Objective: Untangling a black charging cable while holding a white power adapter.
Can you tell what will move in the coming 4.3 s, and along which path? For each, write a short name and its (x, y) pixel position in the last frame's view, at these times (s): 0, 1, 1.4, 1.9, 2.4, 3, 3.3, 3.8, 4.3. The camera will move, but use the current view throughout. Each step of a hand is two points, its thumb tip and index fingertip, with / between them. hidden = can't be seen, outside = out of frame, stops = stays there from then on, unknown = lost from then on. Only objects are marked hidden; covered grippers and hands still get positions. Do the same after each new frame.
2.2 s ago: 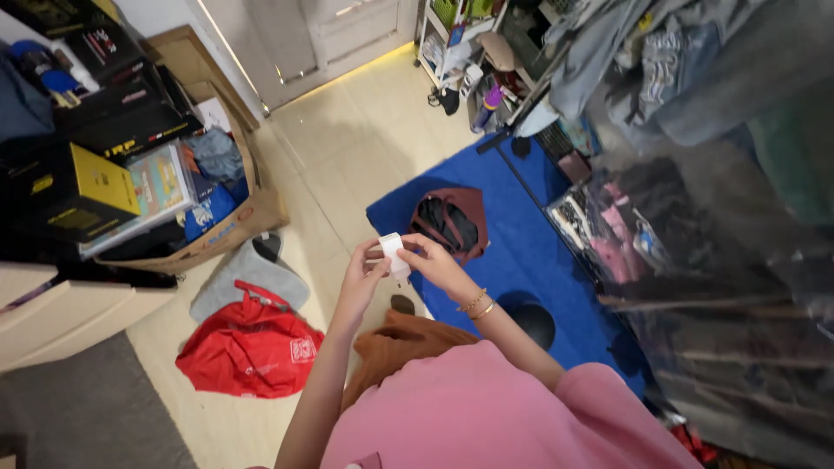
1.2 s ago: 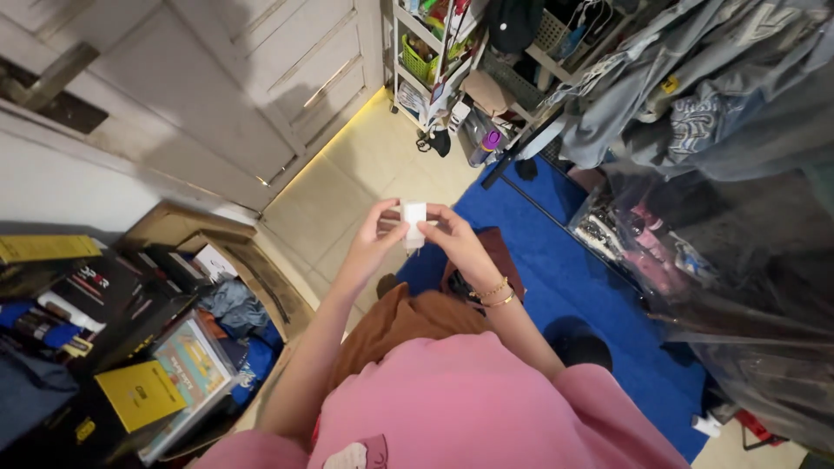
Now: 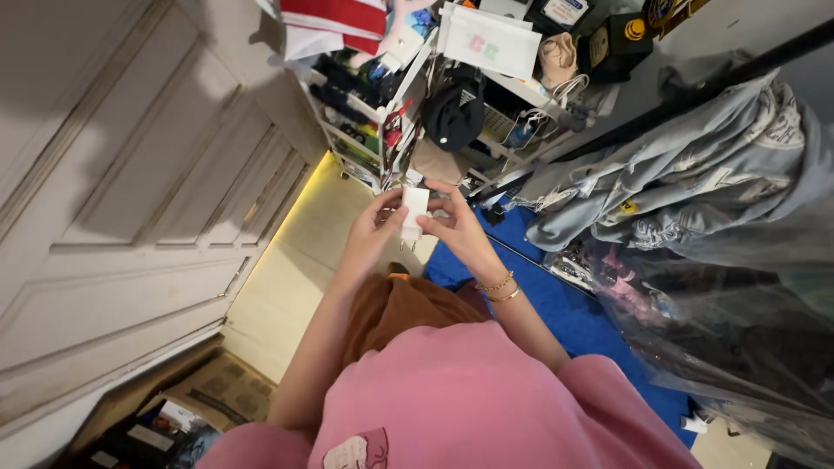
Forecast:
white power adapter: (413, 212) (429, 78) (428, 65) (420, 55) (408, 46) (411, 32) (412, 33) (404, 35) (404, 35)
left hand: (404, 212)/(406, 192) (400, 19)/outside (400, 16)/(403, 14) (393, 6)/(397, 3) outside (406, 4)/outside (407, 9)/outside outside (485, 73)/(504, 48)
right hand: (421, 220)/(426, 184) (423, 78)/(447, 53) (422, 63)/(447, 40) (411, 54)/(436, 26) (398, 48)/(425, 17) (398, 43)/(426, 9) (398, 45)/(429, 9) (442, 40)/(450, 26) (510, 118)/(510, 111)

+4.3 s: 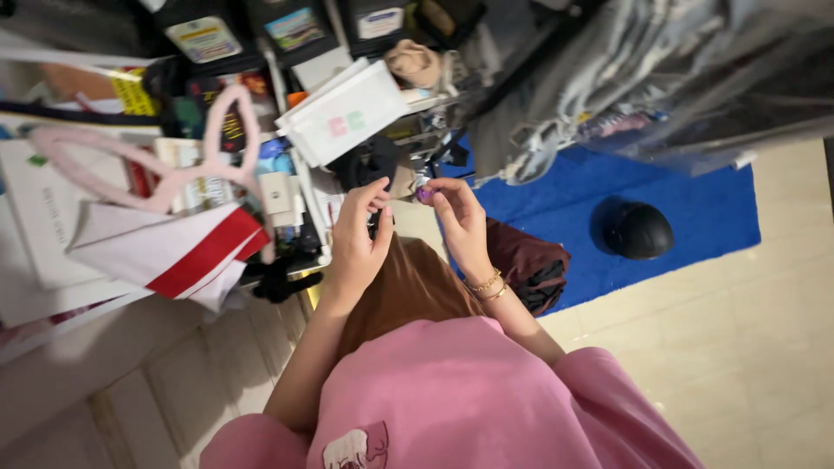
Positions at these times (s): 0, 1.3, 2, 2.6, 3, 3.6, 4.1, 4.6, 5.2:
left hand: (388, 207)/(385, 181) (597, 334)/(616, 326) outside outside outside outside outside outside outside
right hand: (436, 195)/(430, 187) (614, 346)/(610, 334) outside outside outside outside outside outside outside

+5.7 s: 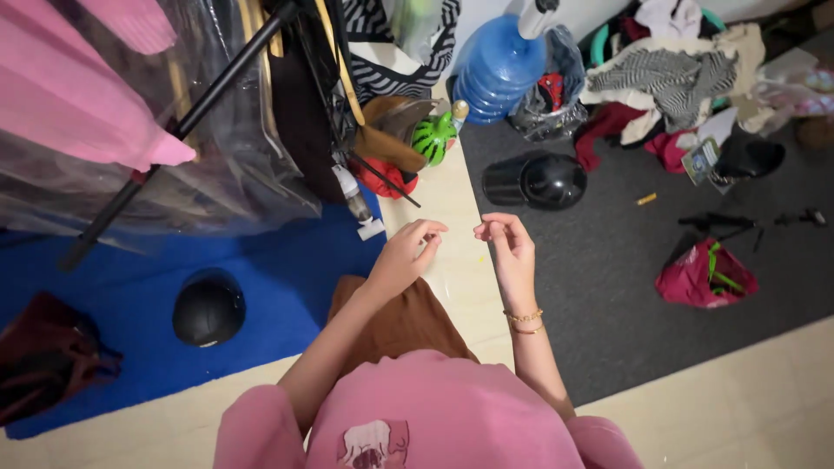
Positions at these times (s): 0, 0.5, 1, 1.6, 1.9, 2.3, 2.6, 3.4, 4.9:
black charging cable: hidden hidden hidden outside outside outside outside outside (344, 40)
left hand: (436, 242)/(443, 231) (379, 133)/(360, 107) (346, 36)/(329, 16) outside (394, 34)/(394, 17) (422, 38)/(423, 20) (399, 13)/outside (375, 24)/(368, 12) (369, 61)/(368, 53)
right hand: (493, 223)/(484, 219) (454, 132)/(443, 131) (419, 65)/(406, 66) (420, 18)/(407, 22) (433, 6)/(419, 10) (422, 6)/outside outside (335, 25)/outside outside/(411, 10)

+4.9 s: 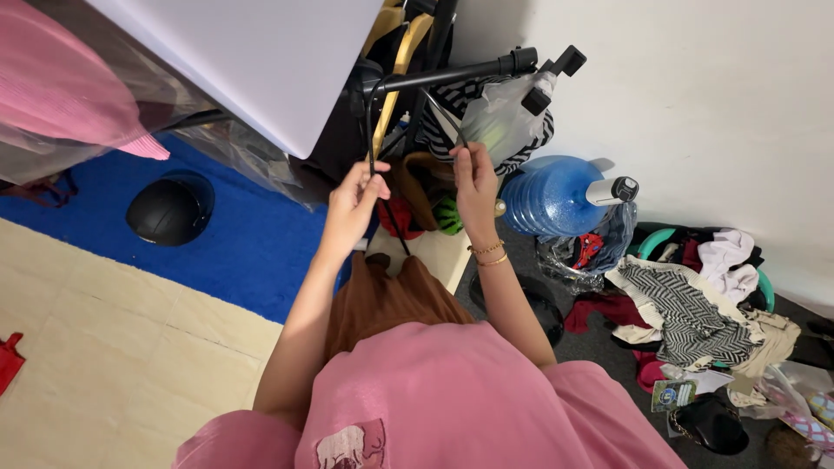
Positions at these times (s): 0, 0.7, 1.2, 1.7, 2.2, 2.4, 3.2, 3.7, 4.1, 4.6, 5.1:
black charging cable: (371, 143) (377, 140) (386, 144) (434, 134) (422, 128) (409, 133) (370, 151) (390, 152) (400, 164) (387, 165) (395, 145)
left hand: (379, 177)/(386, 167) (386, 180)/(392, 173) (388, 177)/(394, 168) (415, 179)/(426, 169) (403, 176)/(414, 168) (400, 175)/(409, 166) (384, 179)/(397, 180) (384, 190)/(393, 186) (396, 208)/(408, 206) (377, 205)/(389, 203) (383, 177)/(399, 176)
right hand: (462, 151)/(453, 156) (439, 201)/(435, 209) (442, 224)/(439, 236) (432, 172)/(421, 163) (444, 165)/(436, 178) (430, 198)/(427, 210) (429, 211)/(429, 220) (431, 231)/(433, 242) (427, 196)/(418, 193) (453, 147)/(435, 144) (439, 178)/(432, 189)

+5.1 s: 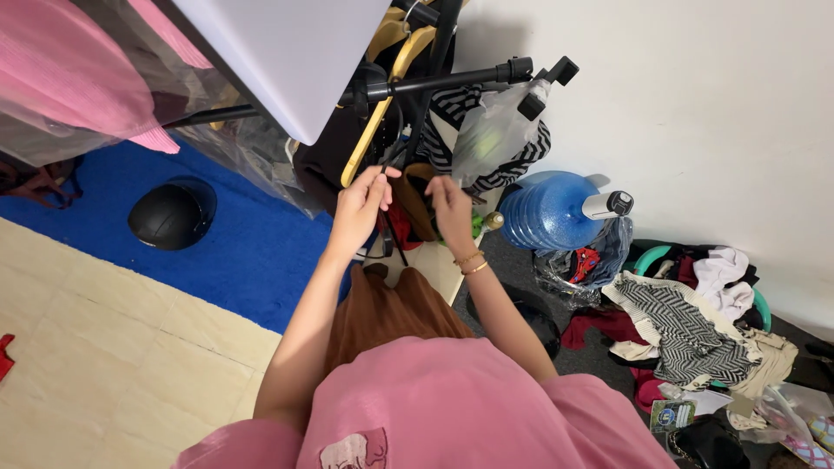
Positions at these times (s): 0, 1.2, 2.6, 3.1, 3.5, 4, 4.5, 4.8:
black charging cable: (395, 146) (392, 144) (396, 174) (427, 231) (417, 191) (393, 199) (412, 344) (420, 320)
left hand: (383, 175)/(398, 175) (380, 187)/(367, 149) (347, 169)/(355, 163) (423, 212)/(429, 182) (419, 196)/(421, 185) (402, 190)/(408, 159) (380, 180)/(390, 169) (381, 171)/(398, 166)
right hand: (436, 180)/(429, 191) (426, 220)/(426, 230) (462, 201)/(458, 210) (452, 190)/(444, 195) (439, 193)/(445, 177) (433, 195)/(436, 188) (493, 161)/(492, 150) (483, 124)/(488, 109)

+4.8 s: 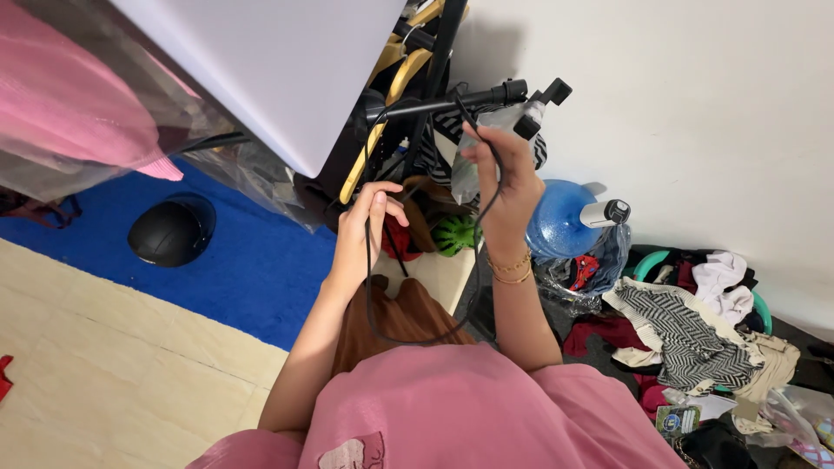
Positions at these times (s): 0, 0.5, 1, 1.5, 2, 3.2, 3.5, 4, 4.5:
black charging cable: (424, 341) (428, 276) (413, 143) (406, 142) (404, 137) (431, 119) (431, 119) (431, 119) hidden
left hand: (382, 192)/(398, 186) (382, 178)/(401, 176) (388, 182)/(402, 173) (399, 181)/(404, 181) (402, 186)/(405, 170) (394, 241)/(393, 222) (343, 272)/(348, 259) (173, 460)/(180, 439) outside
right hand: (481, 146)/(486, 132) (447, 143)/(458, 117) (440, 196)/(466, 157) (423, 180)/(419, 161) (408, 194)/(406, 174) (421, 247)/(420, 221) (370, 276)/(364, 258) (209, 443)/(191, 431) outside

